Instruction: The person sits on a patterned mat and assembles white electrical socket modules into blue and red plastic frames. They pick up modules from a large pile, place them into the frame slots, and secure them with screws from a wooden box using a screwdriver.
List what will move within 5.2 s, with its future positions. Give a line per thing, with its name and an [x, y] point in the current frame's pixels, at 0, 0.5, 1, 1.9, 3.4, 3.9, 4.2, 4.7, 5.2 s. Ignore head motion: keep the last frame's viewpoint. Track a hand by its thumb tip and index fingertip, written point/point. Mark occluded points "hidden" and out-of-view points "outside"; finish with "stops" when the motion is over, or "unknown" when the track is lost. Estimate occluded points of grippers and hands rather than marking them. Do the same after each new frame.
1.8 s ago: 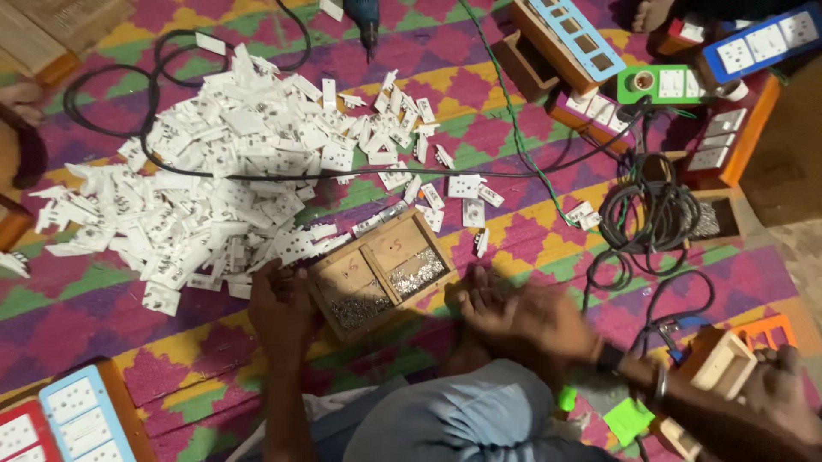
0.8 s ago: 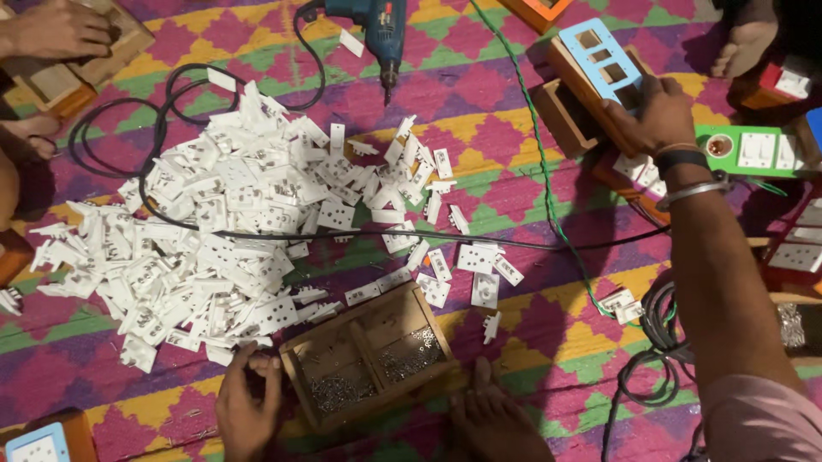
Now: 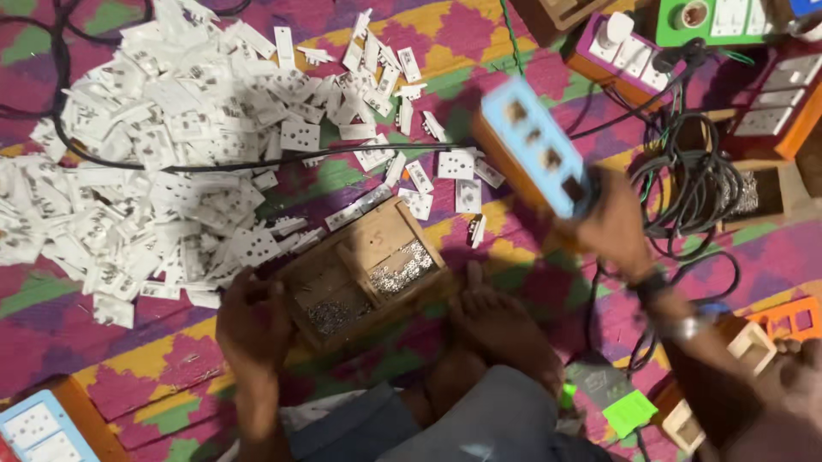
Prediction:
light blue faceplate with slots: [539, 145] [566, 278] [587, 266] [491, 216] [137, 255] [140, 252] [153, 256] [196, 254] [175, 233]
orange-sided wooden switchboard box: [516, 167] [545, 287] [558, 266] [552, 275] stops
white socket module: hidden hidden hidden hidden hidden hidden [288, 167] [217, 276] [199, 270]
left hand: [278, 284]/[251, 269] [259, 303]/[222, 284] [246, 308]/[206, 290] [300, 290]/[298, 258] [75, 348]/[111, 278] [95, 333]/[124, 269] [125, 311]/[150, 250] [156, 295]/[180, 229] [124, 288]/[160, 211]
right hand: [552, 219]/[581, 189] [564, 295]/[624, 259] [594, 261]/[557, 258] [500, 265]/[536, 176] [391, 126]/[390, 117] [299, 147]/[305, 120] [304, 182]/[318, 169] [226, 281]/[232, 258] [308, 290]/[309, 279]

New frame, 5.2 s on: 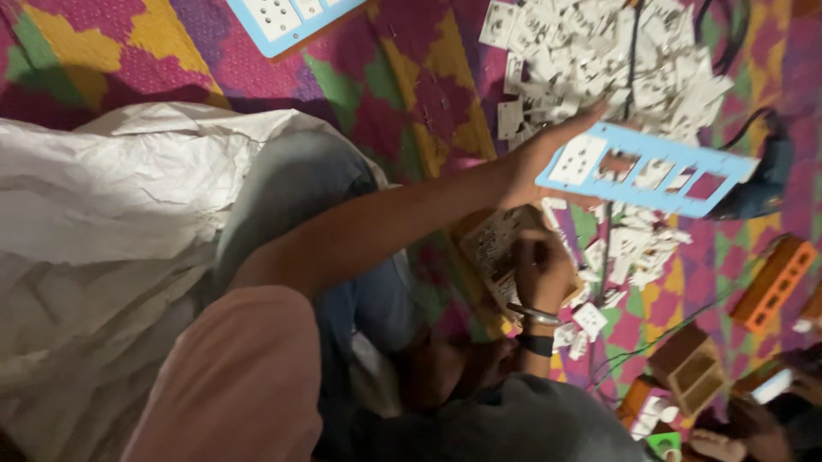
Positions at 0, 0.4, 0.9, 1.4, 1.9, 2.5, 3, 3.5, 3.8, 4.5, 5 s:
light blue faceplate with slots: [646, 168] [633, 172] [623, 200] [620, 199] [613, 208] [605, 217] [570, 201] [576, 203] [573, 203] [579, 158] [566, 158]
white socket module: [578, 159] [566, 162] [553, 183] [553, 184] [551, 191] [548, 205] [521, 188] [530, 192] [528, 195] [522, 156] [517, 152]
left hand: [594, 110]/[633, 130] [584, 111]/[623, 132] [575, 143]/[602, 158] [575, 142]/[596, 159] [575, 151]/[592, 169] [568, 168]/[588, 182] [532, 163]/[555, 173] [551, 163]/[565, 177] [548, 178]/[561, 182] [537, 121]/[553, 132] [536, 119]/[546, 127]
right hand: [519, 230]/[526, 229] [492, 241]/[493, 237] [517, 249]/[523, 241] [479, 238]/[481, 233] [538, 237]/[539, 235] [547, 227]/[549, 226] [520, 218]/[522, 216] [516, 215]/[519, 207] [510, 214]/[508, 210] [492, 215]/[499, 217] [463, 232]/[473, 224]

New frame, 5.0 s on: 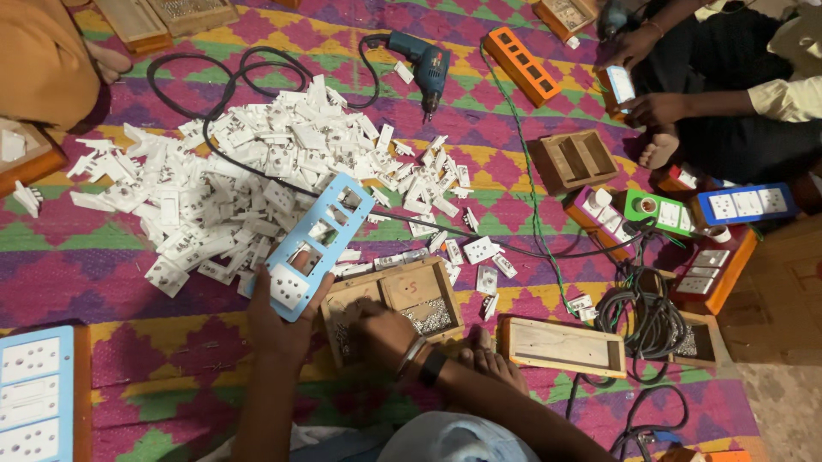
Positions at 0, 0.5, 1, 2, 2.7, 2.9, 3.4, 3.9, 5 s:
light blue faceplate with slots: [312, 244] [354, 241] [386, 244] [373, 247] [379, 244] [409, 230] [413, 223] [351, 222] [367, 224]
white socket module: [288, 286] [325, 279] [351, 288] hidden [341, 282] [366, 270] [384, 273] [333, 268] [357, 271]
left hand: [258, 270]/[280, 251] [297, 260]/[325, 241] [332, 264]/[355, 254] [332, 268]/[354, 246] [311, 268]/[340, 248] [340, 278]/[323, 252] [371, 289]/[369, 267] [320, 279]/[323, 265] [347, 278]/[346, 265]
right hand: [356, 343]/[353, 329] [383, 290]/[373, 283] [356, 275]/[349, 268] [349, 281]/[351, 279] [389, 257]/[388, 280] [414, 236]/[408, 250] [414, 219]/[414, 238] [415, 323]/[410, 310] [374, 277]/[370, 277]

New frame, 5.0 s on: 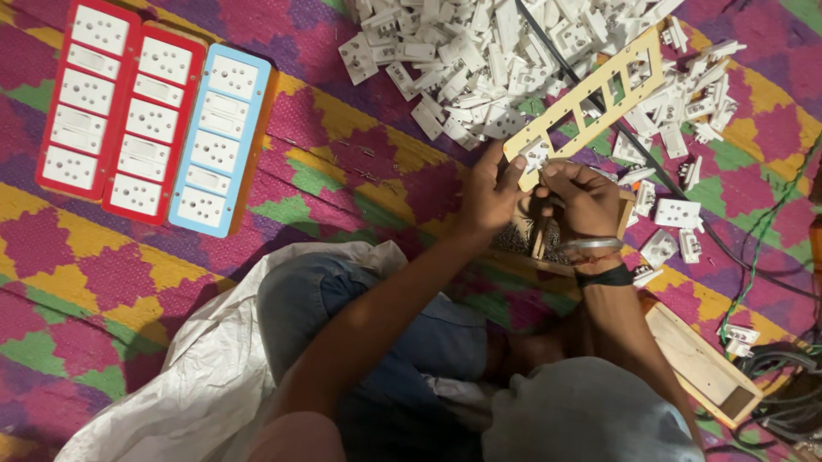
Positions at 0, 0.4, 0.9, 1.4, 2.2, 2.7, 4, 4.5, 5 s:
light blue faceplate with slots: [584, 107] [578, 108] [585, 106] [568, 102] [574, 97] [585, 92] [610, 133] stops
white socket module: [536, 154] [533, 154] [535, 153] [524, 149] [527, 146] [534, 142] [547, 173] [552, 173] [555, 172]
left hand: [523, 157]/[525, 142] [520, 156]/[522, 143] [520, 157]/[523, 145] [513, 152]/[516, 144] [516, 151]/[518, 140] [519, 148]/[524, 135] [544, 168]/[544, 154] [544, 171]/[542, 158] [547, 174]/[548, 158]
right hand: [552, 171]/[547, 168] [548, 171]/[543, 172] [548, 168]/[554, 168] [524, 201]/[539, 168] [528, 203]/[536, 182] [553, 241]/[556, 226] [565, 158]/[566, 149] [570, 155]/[570, 150] [574, 153]/[589, 149]

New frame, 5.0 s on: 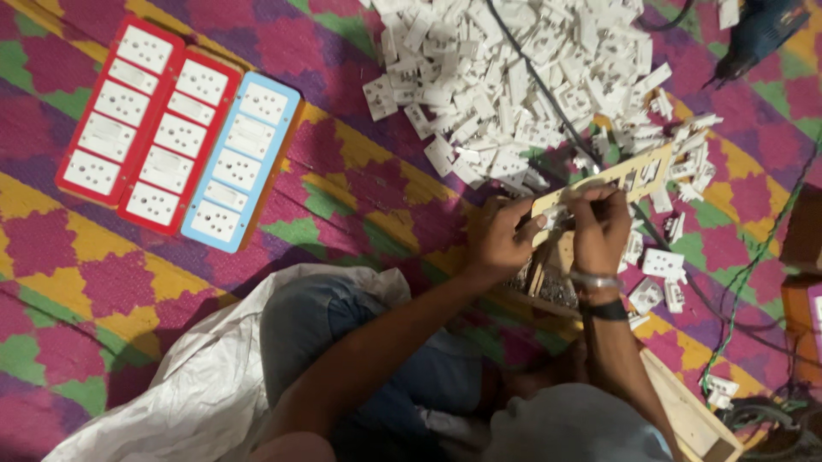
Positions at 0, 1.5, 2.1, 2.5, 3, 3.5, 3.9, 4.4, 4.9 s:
light blue faceplate with slots: [604, 187] [660, 221] [461, 35] [294, 114] [278, 251] [265, 280] [268, 258] [258, 205] [173, 208]
white socket module: [552, 218] [575, 281] [371, 124] [244, 210] [271, 339] [261, 325] [260, 314] [226, 317] [166, 322]
left hand: [544, 219]/[546, 205] [601, 307]/[585, 232] [411, 148]/[367, 71] [286, 217]/[205, 155] [289, 316]/[237, 291] [257, 348]/[220, 334] [254, 358]/[228, 346] [282, 331]/[266, 323] [208, 310]/[136, 265]
right hand: [569, 201]/[583, 199] [603, 257]/[611, 267] [351, 217]/[351, 206] [339, 198]/[335, 179] [344, 291]/[339, 292] [335, 292]/[343, 281] [391, 345]/[391, 333] outside outside

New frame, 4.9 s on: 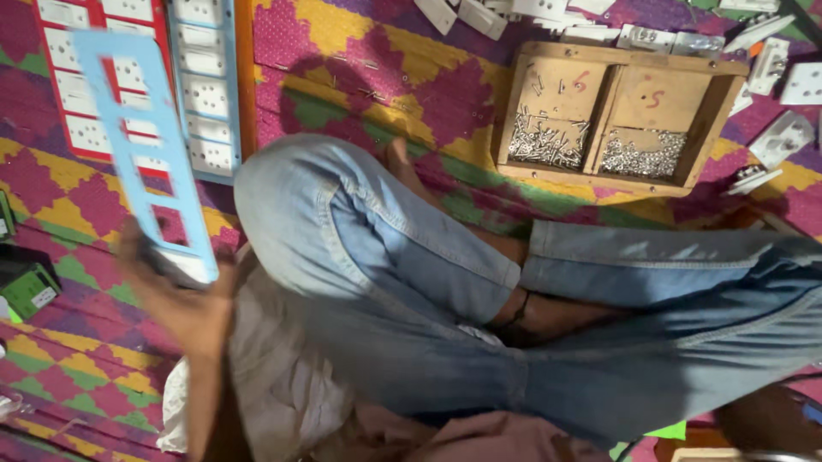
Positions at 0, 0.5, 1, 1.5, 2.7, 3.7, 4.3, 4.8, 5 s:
light blue faceplate with slots: [145, 157] [692, 62] [746, 51] outside outside [709, 82] [701, 78] [655, 99] [669, 95]
white socket module: [187, 266] [543, 114] [596, 53] hidden [551, 9] hidden hidden hidden hidden
white switch module: hidden hidden hidden hidden [738, 52] [647, 92] [637, 83] [634, 99] [632, 95]
left hand: [226, 247]/[134, 222] [544, 149]/[605, 9] [570, 126]/outside outside [559, 38]/outside [591, 133]/[642, 27] [603, 136]/[636, 27] [587, 133]/[621, 55] [586, 134]/[627, 48]
right hand: [703, 372]/[705, 357] [772, 113]/[736, 72] [805, 89]/[790, 73] [798, 33]/[775, 40] [704, 71]/[763, 57] [650, 111]/[664, 55] [749, 24]/[763, 2] outside outside

